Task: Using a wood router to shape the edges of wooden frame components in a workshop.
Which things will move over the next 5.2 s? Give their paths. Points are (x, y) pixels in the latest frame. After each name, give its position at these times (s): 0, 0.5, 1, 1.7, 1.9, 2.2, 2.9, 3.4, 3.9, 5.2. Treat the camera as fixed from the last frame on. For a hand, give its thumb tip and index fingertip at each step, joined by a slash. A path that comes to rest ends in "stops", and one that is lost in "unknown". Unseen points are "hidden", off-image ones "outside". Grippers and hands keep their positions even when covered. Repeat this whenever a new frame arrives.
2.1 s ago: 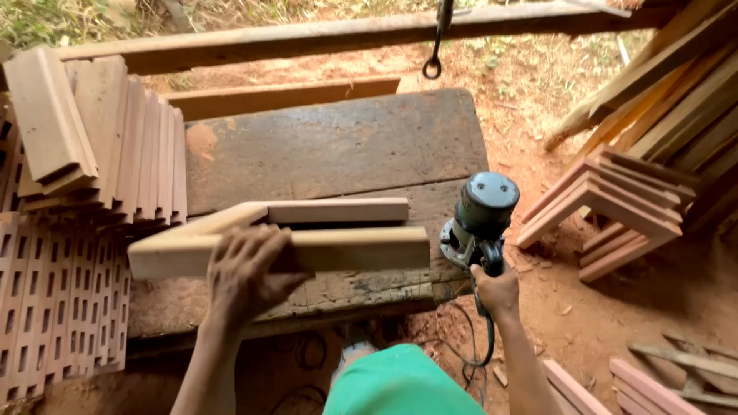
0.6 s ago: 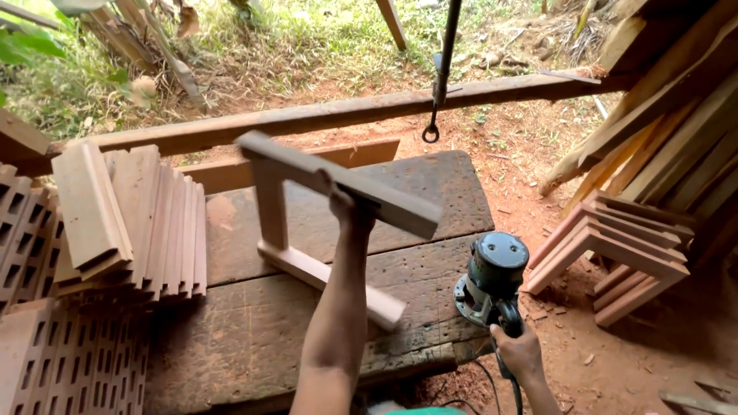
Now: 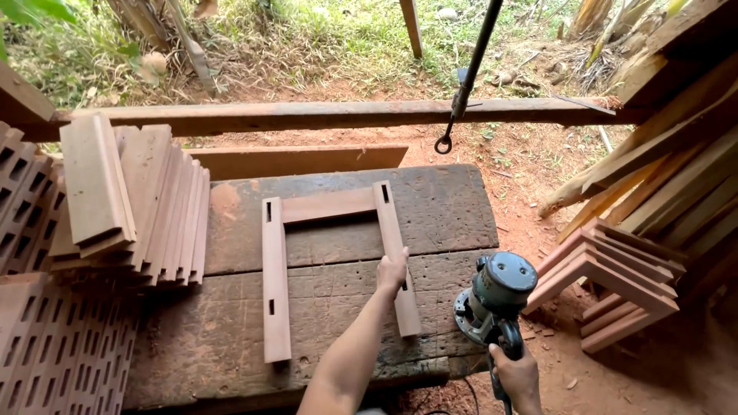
U-shaped wooden frame: (329, 205) (329, 205) (322, 217) (318, 228) (317, 229) (331, 227) (364, 255) (353, 253) (350, 248) (291, 227)
green wood router: (497, 297) (499, 290) (498, 288) (472, 308) (462, 315) (459, 304) (424, 275) (417, 261) (410, 255) (393, 208)
left hand: (404, 250)/(395, 262) (298, 314)/(271, 295) (305, 334)/(274, 316) (292, 322)/(269, 306) (291, 322)/(269, 306) (287, 319)/(265, 300) (288, 309)/(274, 293) (288, 316)/(271, 289) (287, 313)/(272, 292) (293, 314)/(278, 297)
right hand: (495, 348)/(498, 346) (500, 340)/(501, 339) (493, 341)/(502, 334) (481, 386)/(486, 368) (470, 386)/(474, 371) (467, 366)/(469, 355) (434, 330)/(434, 323) (430, 313)/(430, 306) (425, 306)/(423, 299) (408, 254)/(411, 249)

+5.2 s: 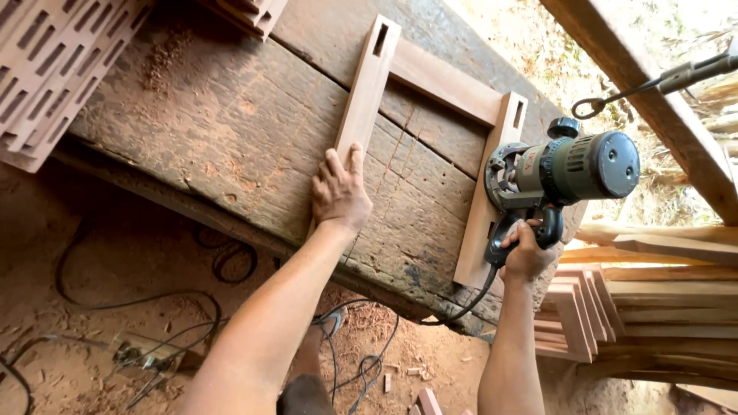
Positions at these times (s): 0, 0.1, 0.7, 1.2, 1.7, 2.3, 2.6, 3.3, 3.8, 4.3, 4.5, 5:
U-shaped wooden frame: (445, 82) (446, 83) (445, 82) (446, 85) (447, 84) (447, 84) (447, 87) (442, 91) (471, 121) (484, 195) stops
green wood router: (562, 171) (562, 164) (566, 135) (570, 128) (571, 124) (571, 122) (567, 142) (547, 227) (542, 264) (538, 294) (537, 297) (539, 290)
right hand: (524, 225)/(531, 223) (525, 219)/(532, 217) (530, 189)/(539, 188) (535, 181)/(545, 180) (537, 177)/(545, 176) (538, 175)/(547, 174) (529, 195)/(539, 191) (501, 281)/(514, 275) (495, 319)/(503, 312) (487, 347)/(499, 339) (484, 350)/(494, 341) (488, 342)/(500, 334)

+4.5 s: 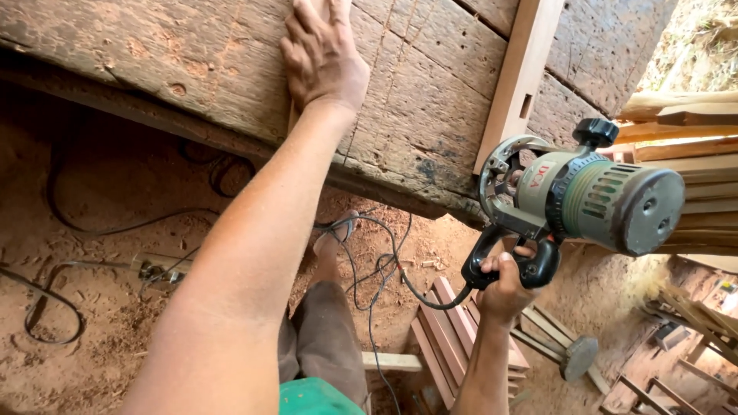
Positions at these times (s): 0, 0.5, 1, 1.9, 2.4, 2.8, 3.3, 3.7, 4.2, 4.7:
U-shaped wooden frame: (524, 63) (525, 66) (539, 26) outside outside outside outside outside outside (469, 142)
green wood router: (580, 196) (585, 188) (607, 116) (626, 79) (549, 193) (557, 213) (558, 247) (554, 246) (551, 247) (547, 248)
left hand: (327, 48)/outside (330, 48)/outside (337, 39)/outside (341, 37)/outside (347, 23)/outside (345, 32)/outside (342, 46)/outside (520, 163)/(480, 102) (369, 158)/(380, 115) (455, 188)/(422, 137)
right hand: (505, 257)/(518, 248) (511, 249)/(526, 240) (530, 192)/(549, 179) (539, 160)/(552, 150) (493, 256)/(503, 248) (517, 286)/(521, 280) (514, 303)/(520, 294) (504, 297)/(510, 289) (507, 297)/(514, 289) (506, 300)/(507, 293)

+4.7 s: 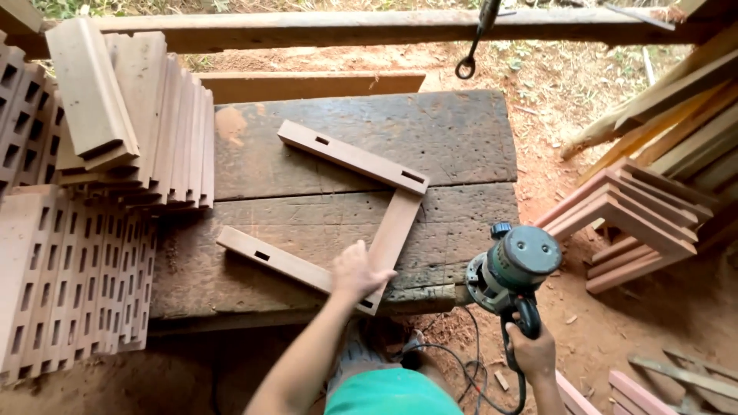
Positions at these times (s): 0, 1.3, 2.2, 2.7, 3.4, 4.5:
U-shaped wooden frame: (390, 240) (365, 289) (363, 286) (356, 283) (345, 281) (344, 280)
green wood router: (512, 267) (522, 269) (474, 241) (458, 213) (443, 206) (447, 226)
left hand: (398, 271)/(361, 255) (387, 254)/(387, 250) (384, 251)/(385, 254) (394, 249)/(389, 254) (411, 254)/(395, 255) (413, 254)/(392, 262)
right hand: (513, 328)/(514, 322) (518, 330)/(522, 325) (479, 305)/(483, 294) (463, 271)/(466, 263) (442, 265)/(448, 257) (443, 291)/(444, 279)

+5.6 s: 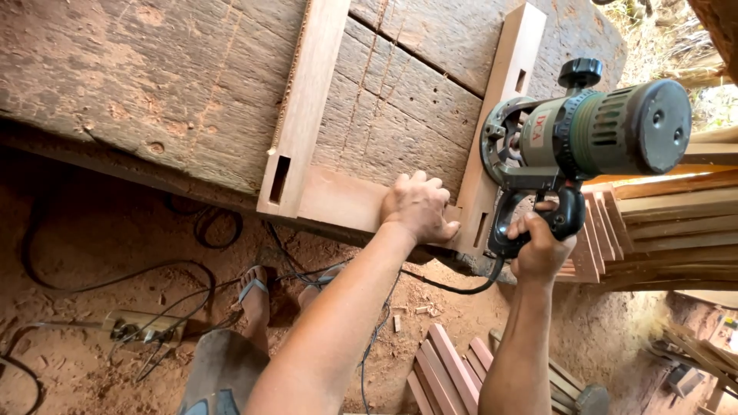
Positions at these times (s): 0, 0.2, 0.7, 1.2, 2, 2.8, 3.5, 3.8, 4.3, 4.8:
green wood router: (582, 134) (586, 125) (596, 83) (607, 41) outside (628, 6) (569, 132) (543, 176) (553, 220) (550, 213)
left hand: (455, 224)/(438, 205) (455, 223)/(438, 205) (456, 222)/(440, 204) (454, 219)/(438, 204) (458, 220)/(437, 214) (446, 220)/(434, 215) (445, 225)/(433, 217) (440, 218)/(430, 213) (472, 216)/(433, 208) (478, 208)/(434, 200)
right hand: (528, 215)/(542, 204) (530, 206)/(544, 196) (541, 167)/(554, 158) (550, 129)/(561, 120) (573, 90)/(578, 80) (557, 96)/(555, 99) (509, 213)/(517, 202) (490, 246)/(498, 238) (500, 286)/(511, 276) (506, 284)/(519, 273)

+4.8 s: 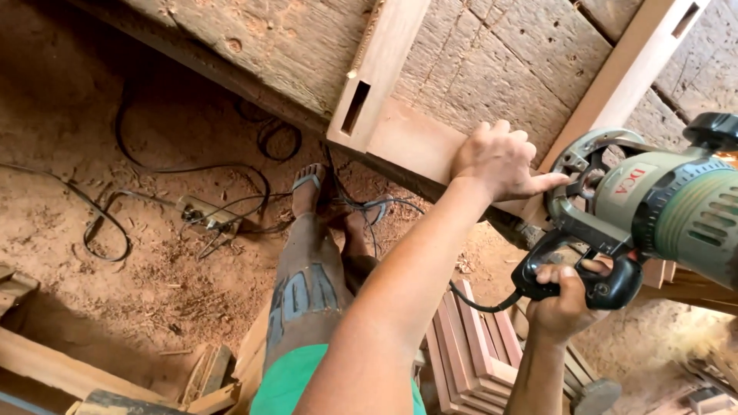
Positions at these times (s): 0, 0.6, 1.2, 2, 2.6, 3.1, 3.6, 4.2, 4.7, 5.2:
U-shaped wooden frame: (444, 156) (448, 150) (442, 165) (470, 165) (467, 191) (481, 181) (587, 205) (567, 165) stops
green wood router: (663, 205) (665, 204) (675, 195) hidden hidden (569, 180) (559, 91) (564, 52) (559, 47) (568, 50)
left hand: (567, 179)/(513, 158) (566, 176)/(516, 156) (524, 152)/(494, 153) (539, 144)/(506, 140) (371, 85)/(355, 66) (427, 125)/(410, 104) (490, 104)/(448, 86) (475, 71)/(455, 71) (466, 71)/(452, 52) (466, 75)/(449, 50)
right hand: (570, 272)/(592, 264) (565, 268)/(590, 260) (586, 269)/(609, 262) unknown

